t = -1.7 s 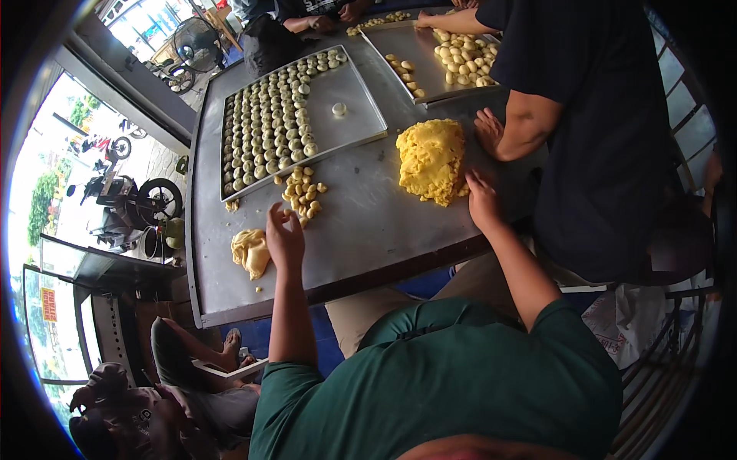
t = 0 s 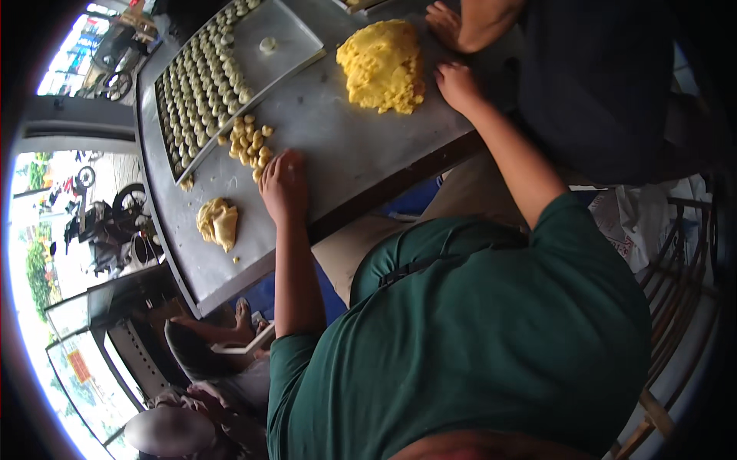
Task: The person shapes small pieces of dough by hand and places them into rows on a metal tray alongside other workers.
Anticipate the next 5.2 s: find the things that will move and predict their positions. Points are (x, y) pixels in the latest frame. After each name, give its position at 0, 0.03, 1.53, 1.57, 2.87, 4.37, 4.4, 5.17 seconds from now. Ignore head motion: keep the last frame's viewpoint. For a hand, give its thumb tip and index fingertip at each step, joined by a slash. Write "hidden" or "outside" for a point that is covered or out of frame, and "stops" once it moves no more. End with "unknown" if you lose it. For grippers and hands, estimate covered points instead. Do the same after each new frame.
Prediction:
pale dough piece: (294, 167) (294, 167) (302, 175) (307, 173) (347, 144) (362, 170) (363, 171) (334, 154)
small lump of yellow filling: hidden hidden (438, 95) (440, 93) (382, 127) hidden hidden hidden
left hand: (303, 160)/(291, 157) (301, 163)/(288, 160) (297, 125)/(292, 135) (297, 115)/(292, 126) (304, 150)/(341, 136) (373, 174)/(360, 157) (375, 175)/(361, 158) (336, 135)/(322, 108)
right hand: (438, 72)/(435, 67) (434, 83)/(433, 78) (433, 101)/(431, 81) (433, 100)/(431, 81) (390, 135)/(385, 114) (368, 173)/(358, 169) (367, 172)/(357, 168) (353, 139)/(342, 158)

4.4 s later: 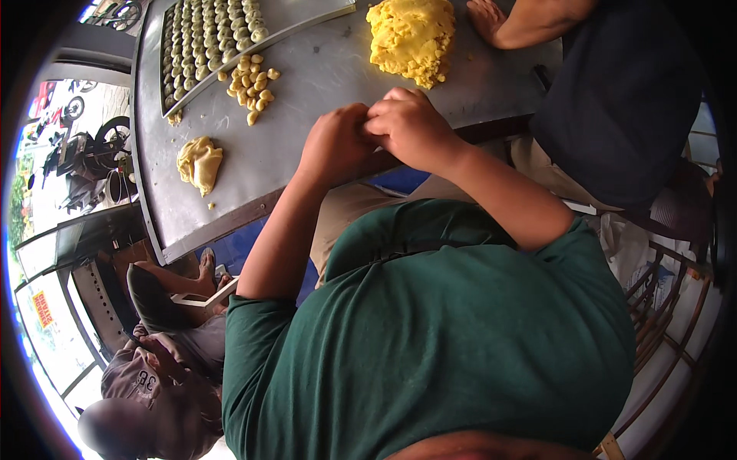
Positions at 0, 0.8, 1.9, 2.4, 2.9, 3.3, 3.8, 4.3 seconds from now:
pale dough piece: (366, 130) (342, 104) hidden (336, 4) hidden hidden hidden hidden
pale dough piece: (252, 117) (252, 117) (252, 117) (252, 117) (252, 116) (267, 114) (288, 113) (311, 111)
small lump of yellow filling: hidden hidden hidden hidden hidden hidden (442, 82) (460, 69)
left hand: (378, 137)/(367, 117) (350, 85)/(341, 55) (346, 99)/(340, 86) (289, 104)/(277, 86) (255, 121)/(247, 114) (322, 115)/(319, 106) (316, 117)/(309, 109) (318, 112)/(312, 102)
right hand: (371, 132)/(361, 126) (367, 93)/(349, 112) (451, 73)/(456, 60) (440, 81)/(445, 72) (429, 82)/(425, 65) (442, 81)/(439, 66) (448, 83)/(448, 81) (466, 70)/(460, 53)

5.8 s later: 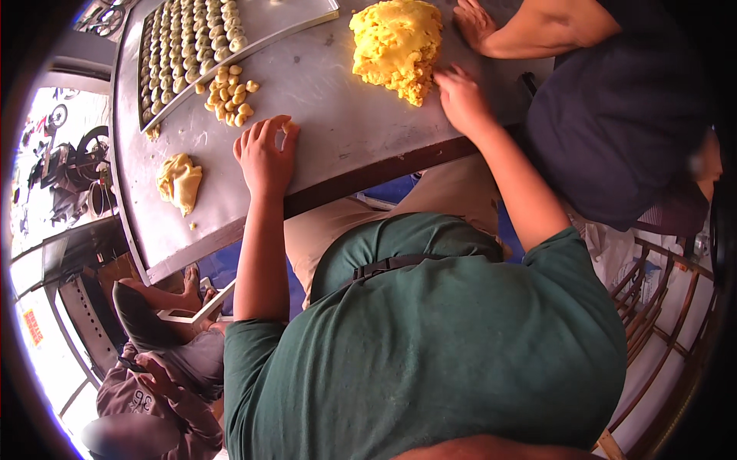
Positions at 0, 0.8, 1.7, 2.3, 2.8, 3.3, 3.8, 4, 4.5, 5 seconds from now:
pale dough piece: (287, 127) (286, 121) (275, 125) (275, 133) (276, 140) (278, 143) (334, 149) (333, 141) (332, 119) (334, 122)
left hand: (293, 127)/(284, 118) (292, 123)/(280, 104) (280, 125)/(273, 117) (313, 79)/(303, 86) (263, 111)/(257, 119) (261, 143)/(264, 141) (363, 169)/(346, 150) (381, 175)/(363, 145) (360, 132)/(338, 106) (364, 137)/(344, 116)
right hand: (438, 82)/(432, 72) (440, 84)/(439, 74) (440, 94)/(428, 80) (441, 87)/(445, 64) (440, 93)/(440, 68) (435, 97)/(443, 76) (350, 167)/(340, 150) (360, 162)/(351, 150) (352, 132)/(342, 114) (345, 133)/(335, 108)

